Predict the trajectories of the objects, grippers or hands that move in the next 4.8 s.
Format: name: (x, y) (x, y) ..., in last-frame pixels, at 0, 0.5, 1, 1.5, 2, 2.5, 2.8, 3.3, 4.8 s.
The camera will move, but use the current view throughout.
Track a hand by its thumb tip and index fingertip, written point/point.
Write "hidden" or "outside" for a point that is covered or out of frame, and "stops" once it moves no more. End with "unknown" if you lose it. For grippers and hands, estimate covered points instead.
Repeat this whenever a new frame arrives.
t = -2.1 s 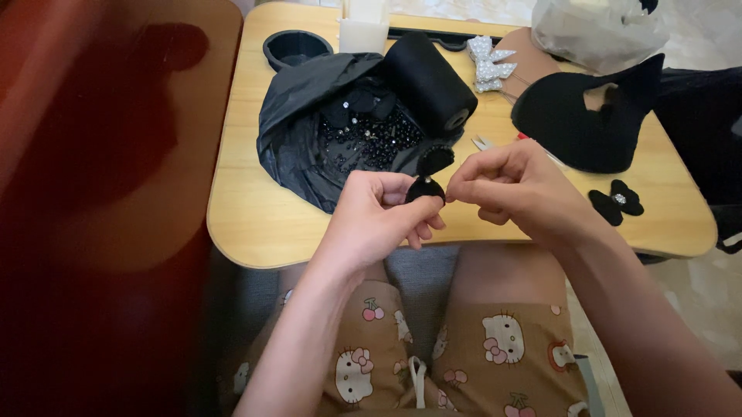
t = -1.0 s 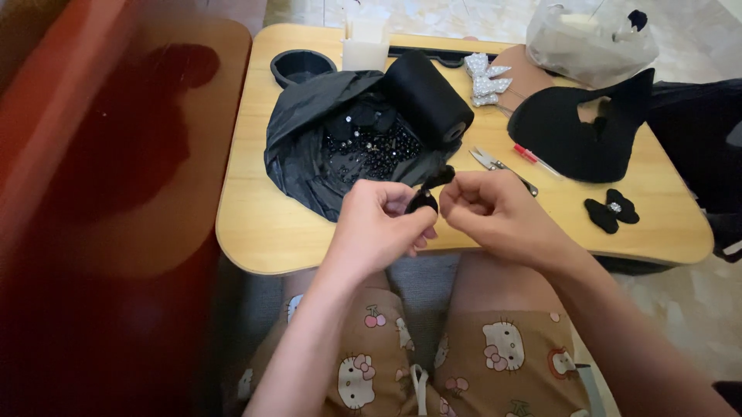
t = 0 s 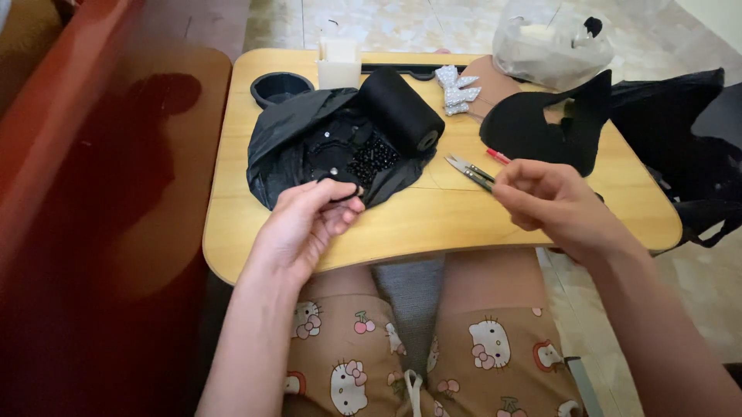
black beaded fabric bow: (334, 171) (300, 164) (296, 169) (329, 179) (335, 176) (313, 174) (298, 175) (304, 184) (329, 183)
left hand: (344, 188)/(350, 192) (310, 179)/(317, 178) (307, 185)/(316, 187) (346, 196)/(348, 203) (353, 195)/(354, 203) (327, 194)/(329, 199) (313, 194)/(316, 200) (318, 204)/(320, 209) (355, 178)/(357, 194)
right hand: (500, 194)/(498, 198) (544, 193)/(543, 196) (549, 189)/(549, 194) (364, 156)/(366, 132) (367, 184)/(386, 222) (464, 179)/(458, 192) (504, 170)/(495, 179) (559, 155)/(541, 169) (361, 198)/(356, 208)

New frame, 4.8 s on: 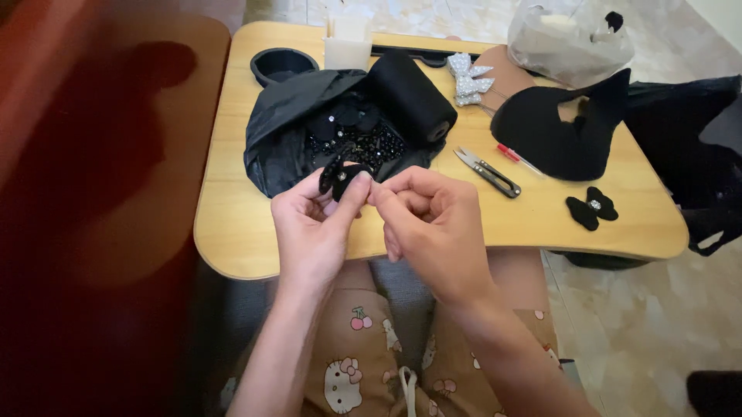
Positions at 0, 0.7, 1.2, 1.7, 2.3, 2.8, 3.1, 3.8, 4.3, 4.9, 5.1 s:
black beaded fabric bow: (342, 176) (345, 177) (348, 179) (348, 183) (338, 180) (337, 176) (354, 179) (371, 200) (363, 193) stops
sewing needle with thread: (373, 181) (374, 177) (376, 178) (379, 178) hidden hidden hidden (398, 188) stops
left hand: (370, 172)/(371, 190) (370, 179)/(369, 182) (375, 187)/(373, 186) (377, 190)/(376, 194) (354, 190)/(365, 187) (352, 190)/(364, 186) (378, 191)/(379, 191) (396, 197)/(397, 191) (385, 185)/(387, 180) stops
right hand: (376, 194)/(369, 205) (381, 191)/(368, 201) (366, 190)/(370, 205) (405, 156)/(396, 177) (451, 158)/(442, 154) (564, 129)/(549, 142) (414, 201)/(408, 180) (409, 187)/(408, 191) (403, 198)/(400, 199) (405, 188)/(405, 185) (404, 190)/(405, 185)

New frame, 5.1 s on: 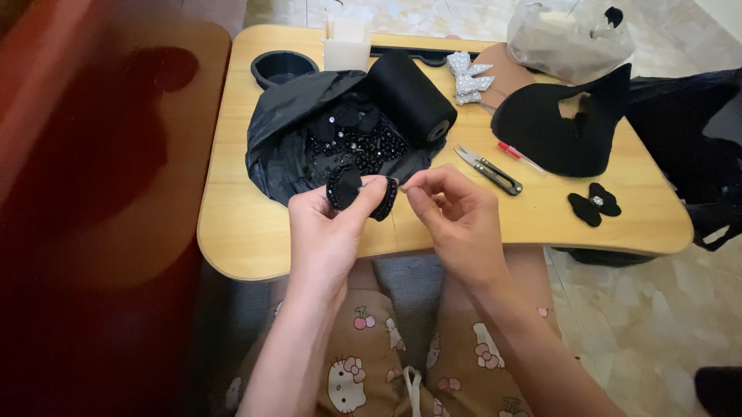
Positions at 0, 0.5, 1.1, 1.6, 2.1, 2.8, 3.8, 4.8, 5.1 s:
black beaded fabric bow: (361, 191) (359, 191) (363, 192) (367, 192) (365, 188) (324, 192) (333, 184) (341, 188) (342, 189)
sewing needle with thread: (398, 186) (397, 190) (399, 192) hidden hidden hidden (368, 185) (374, 184) (374, 184)
left hand: (381, 184)/(380, 181) (382, 182)/(380, 180) (388, 184)/(387, 179) (393, 184)/(387, 176) (390, 181)/(387, 173) (334, 180)/(340, 177) (351, 181)/(352, 181) (359, 185)/(363, 177) (356, 183)/(358, 173)
right hand: (400, 191)/(401, 186) (397, 191)/(396, 188) (397, 193)/(398, 188) (396, 191)/(396, 185) (397, 196)/(401, 179) (464, 164)/(462, 169) (376, 206)/(373, 212) (380, 196)/(371, 202) (381, 196)/(372, 201)

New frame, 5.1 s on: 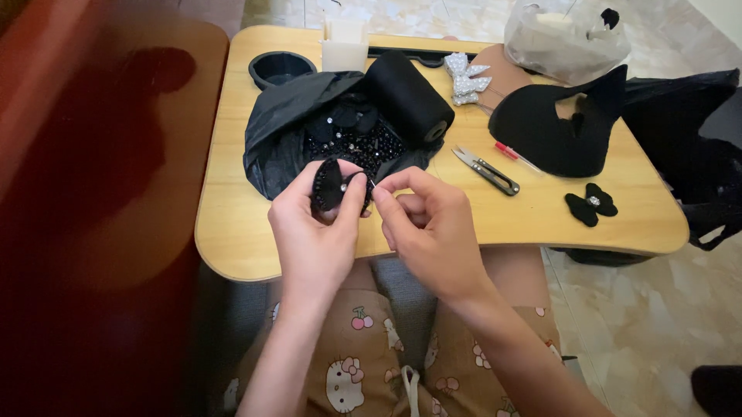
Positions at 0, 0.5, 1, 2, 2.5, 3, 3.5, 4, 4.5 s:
black beaded fabric bow: (342, 188) (345, 189) (345, 191) (348, 191) (348, 194) (376, 199) (379, 218) (354, 213) (344, 207)
sewing needle with thread: (373, 183) (376, 183) (376, 181) (380, 183) (379, 184) (406, 170) (508, 139) (550, 130) (548, 124)
left hand: (356, 183)/(357, 172) (358, 181)/(360, 175) (360, 177)/(364, 177) (360, 182)/(364, 179) (363, 185)/(367, 178) (393, 193)/(401, 193) (395, 229)/(400, 216) (373, 224)/(374, 204) (361, 214)/(363, 197)
right hand: (380, 195)/(372, 200) (382, 193)/(371, 201) (384, 192)/(376, 200) (392, 196)/(382, 202) (390, 194)/(382, 201) (404, 183)/(396, 190) (507, 137)/(501, 151) (557, 129)/(547, 138) (556, 123)/(542, 134)

